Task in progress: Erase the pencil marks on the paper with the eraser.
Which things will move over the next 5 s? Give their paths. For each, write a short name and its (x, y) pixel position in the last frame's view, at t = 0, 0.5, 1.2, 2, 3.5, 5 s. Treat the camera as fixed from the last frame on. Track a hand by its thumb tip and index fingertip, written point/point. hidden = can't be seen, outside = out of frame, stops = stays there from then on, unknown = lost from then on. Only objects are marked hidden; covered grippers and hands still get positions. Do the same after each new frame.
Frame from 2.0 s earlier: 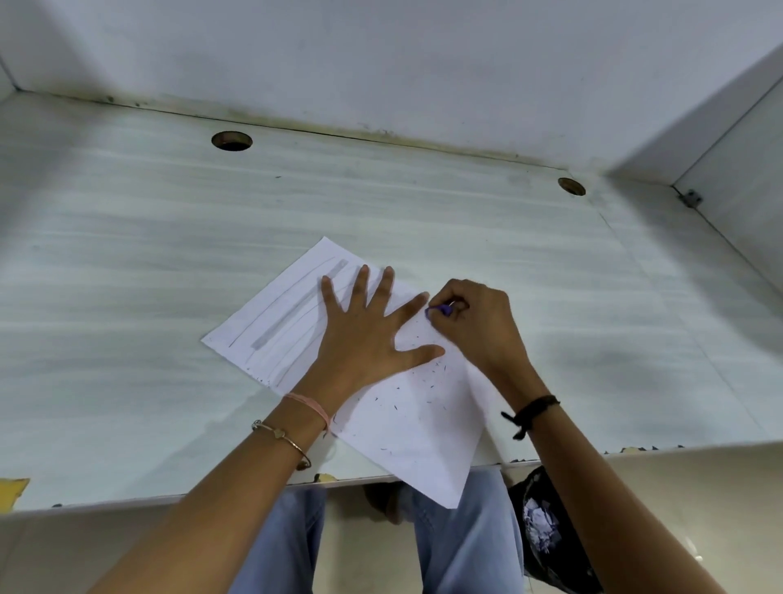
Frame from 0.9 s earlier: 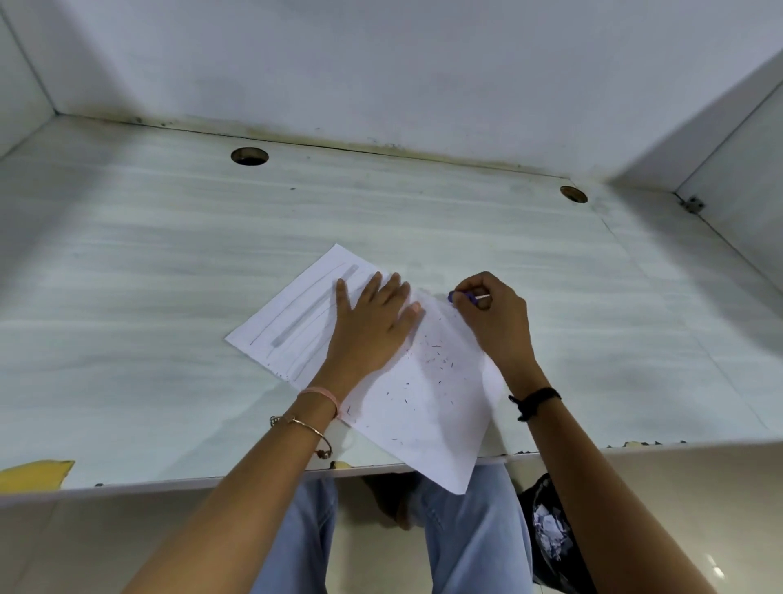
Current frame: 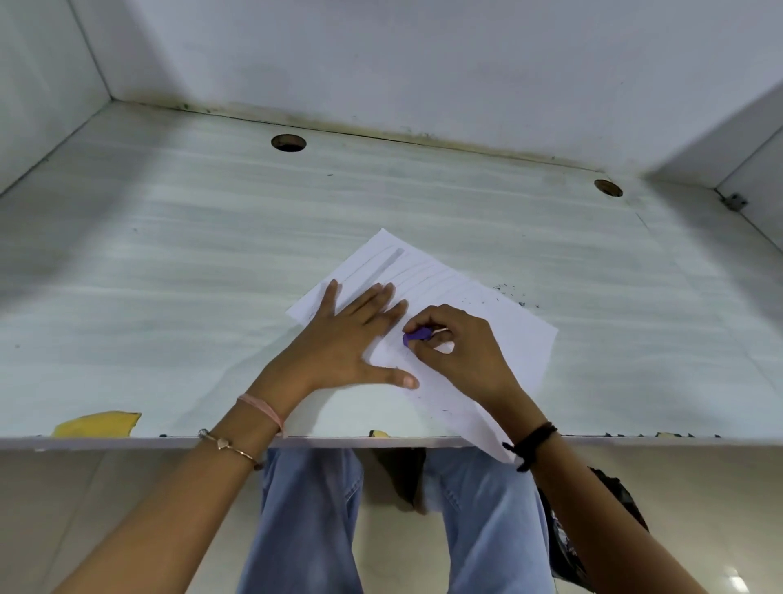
left hand: (414, 377)/(405, 294) (421, 385)/(394, 295) (421, 384)/(396, 294) (421, 385)/(396, 294) (424, 379)/(394, 292) (442, 369)/(418, 284)
right hand: (416, 343)/(409, 334) (409, 348)/(402, 338) (405, 346)/(401, 342) (413, 343)/(409, 338) (429, 331)/(427, 326) (420, 349)/(412, 344)

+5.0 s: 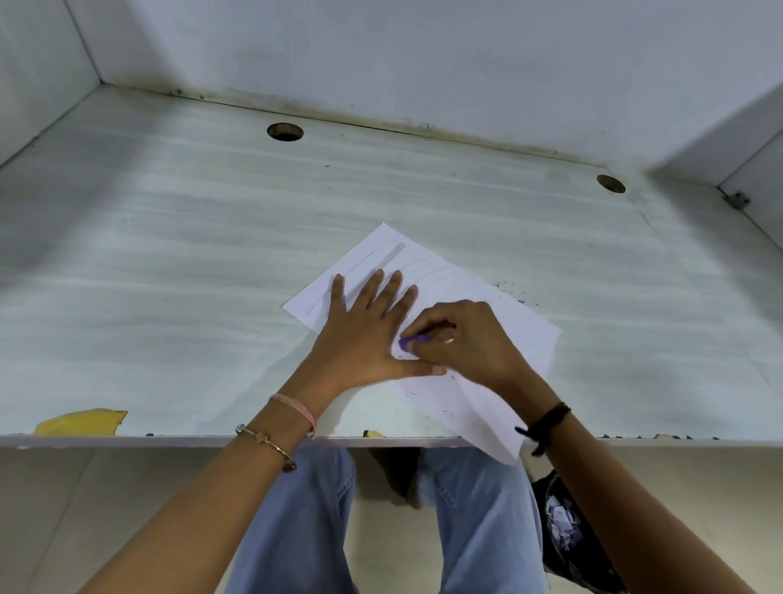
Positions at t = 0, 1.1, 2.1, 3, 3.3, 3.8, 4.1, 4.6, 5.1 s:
small purple eraser: (415, 340) (454, 305) (454, 299) (464, 290) (464, 290) (475, 284) (475, 284) (485, 282) (491, 279)
left hand: (439, 368)/(416, 280) (440, 363)/(416, 279) (459, 334)/(437, 266) (460, 333)/(438, 265) (461, 333)/(438, 265) (460, 332)/(439, 265) (460, 333)/(439, 264) (473, 317)/(455, 272) (473, 318)/(463, 265)
right hand: (417, 347)/(409, 342) (452, 309)/(448, 303) (453, 307)/(445, 301) (461, 295)/(454, 291) (461, 296)/(454, 292) (472, 290)/(465, 286) (471, 288)/(466, 285) (482, 286)/(477, 285) (486, 282)/(480, 279)

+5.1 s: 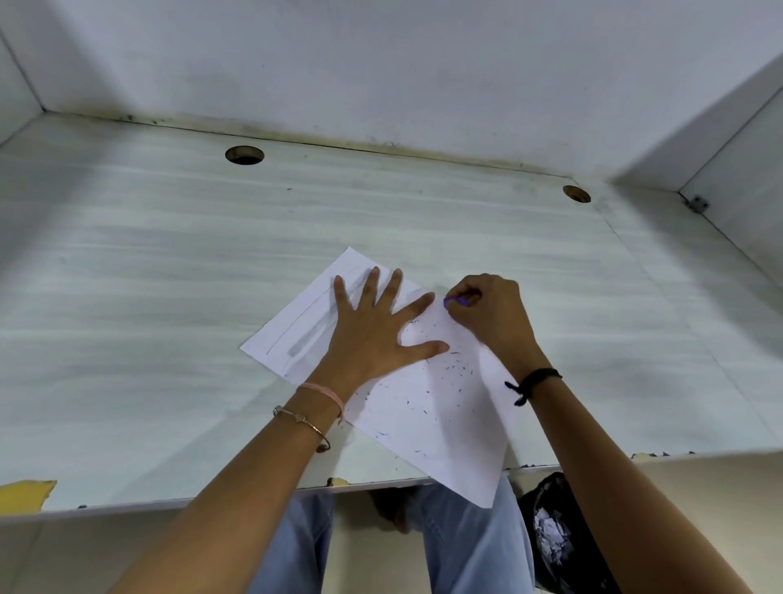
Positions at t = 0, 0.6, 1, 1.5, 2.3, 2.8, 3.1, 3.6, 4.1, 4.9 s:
small purple eraser: (459, 301) (472, 300) (474, 296) (458, 300) (423, 305) (368, 368) (370, 361) (364, 367) (390, 336) (375, 349)
white paper sheet with pencil marks: (393, 363) (392, 363) (392, 361) (393, 362) (414, 347) stops
left hand: (442, 344)/(431, 287) (442, 343)/(431, 286) (443, 344)/(431, 288) (406, 294)/(412, 284) (379, 388)/(363, 325) (393, 395)/(341, 302) (393, 392)/(343, 302) (392, 395)/(356, 306) stops
right hand: (454, 305)/(447, 303) (470, 304)/(463, 303) (467, 301)/(462, 301) (456, 306)/(448, 307) (419, 307)/(415, 306) (367, 372)/(360, 368) (368, 367)/(362, 364) (364, 373)/(357, 371) (387, 343)/(379, 340) (371, 359)/(365, 354)

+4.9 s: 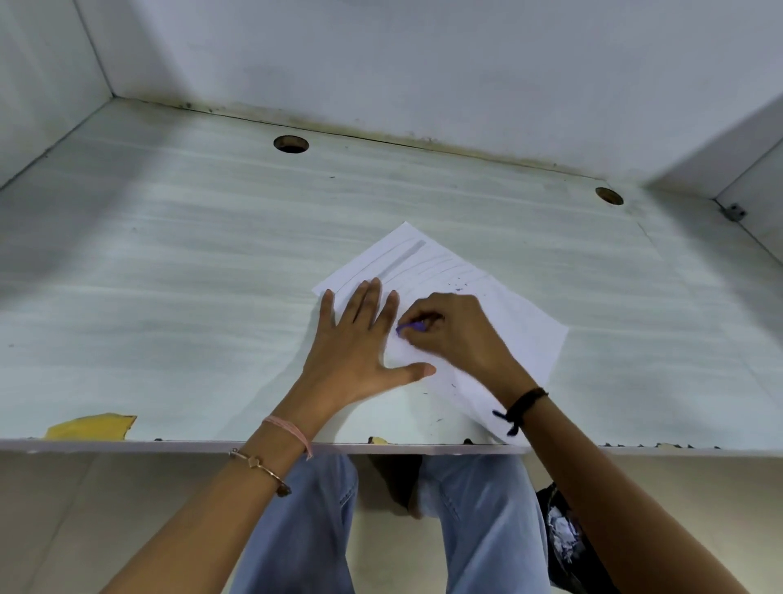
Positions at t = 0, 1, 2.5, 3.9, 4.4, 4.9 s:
small purple eraser: (414, 326) (443, 301) (447, 316) (443, 319) (470, 304) (472, 309)
white paper sheet with pencil marks: (445, 323) (446, 324) (445, 341) (445, 342) stops
left hand: (428, 365)/(393, 285) (429, 366)/(394, 286) (451, 353)/(424, 282) (449, 354)/(425, 283) (448, 352)/(426, 282) (475, 338)/(443, 280)
right hand: (409, 335)/(404, 330) (433, 307)/(429, 305) (445, 323)/(437, 319) (439, 327)/(433, 324) (462, 308)/(462, 306) (467, 310)/(466, 307)

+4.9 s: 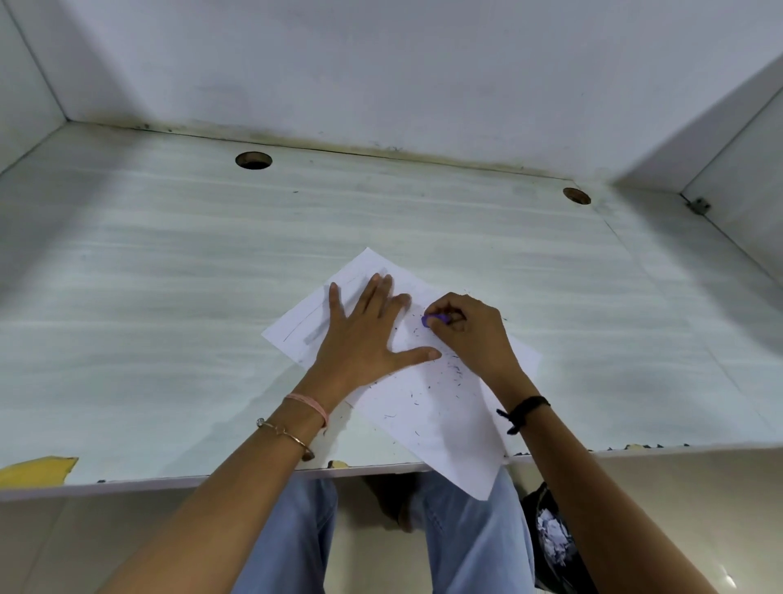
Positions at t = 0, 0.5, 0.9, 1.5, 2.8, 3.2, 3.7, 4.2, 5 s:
small purple eraser: (437, 320) (421, 324) (438, 307) (444, 301) (424, 320) (449, 306) (452, 306) (438, 315) (483, 294)
left hand: (438, 349)/(408, 292) (435, 349)/(409, 284) (437, 348)/(409, 283) (437, 348)/(409, 282) (437, 349)/(409, 283) (436, 348)/(409, 283) (435, 349)/(405, 291) (451, 343)/(429, 283) (450, 342)/(428, 283)
right hand: (432, 320)/(430, 318) (421, 329)/(416, 327) (434, 310)/(427, 309) (437, 305)/(431, 305) (421, 328)/(414, 327) (438, 311)/(434, 310) (445, 310)/(444, 311) (439, 322)/(433, 317) (484, 299)/(474, 297)

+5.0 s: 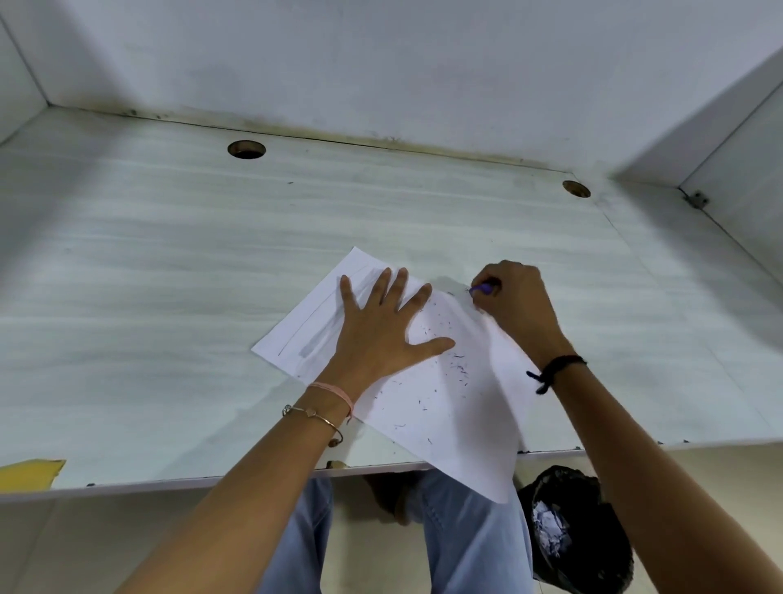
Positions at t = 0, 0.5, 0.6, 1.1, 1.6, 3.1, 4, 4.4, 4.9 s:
small purple eraser: (483, 289) (438, 309) (464, 297) (469, 289) (422, 317) (345, 368) (344, 371) (376, 328) (354, 357)
left hand: (450, 338)/(428, 278) (450, 337)/(427, 279) (449, 338)/(427, 279) (441, 329)/(420, 279) (358, 317)/(368, 296) (378, 399)/(333, 297) stops
right hand: (484, 294)/(474, 292) (440, 313)/(432, 310) (457, 304)/(451, 303) (465, 291)/(459, 292) (417, 320)/(413, 320) (340, 375)/(336, 373) (338, 376)/(339, 374) (367, 334)/(365, 334) (349, 363)/(348, 361)

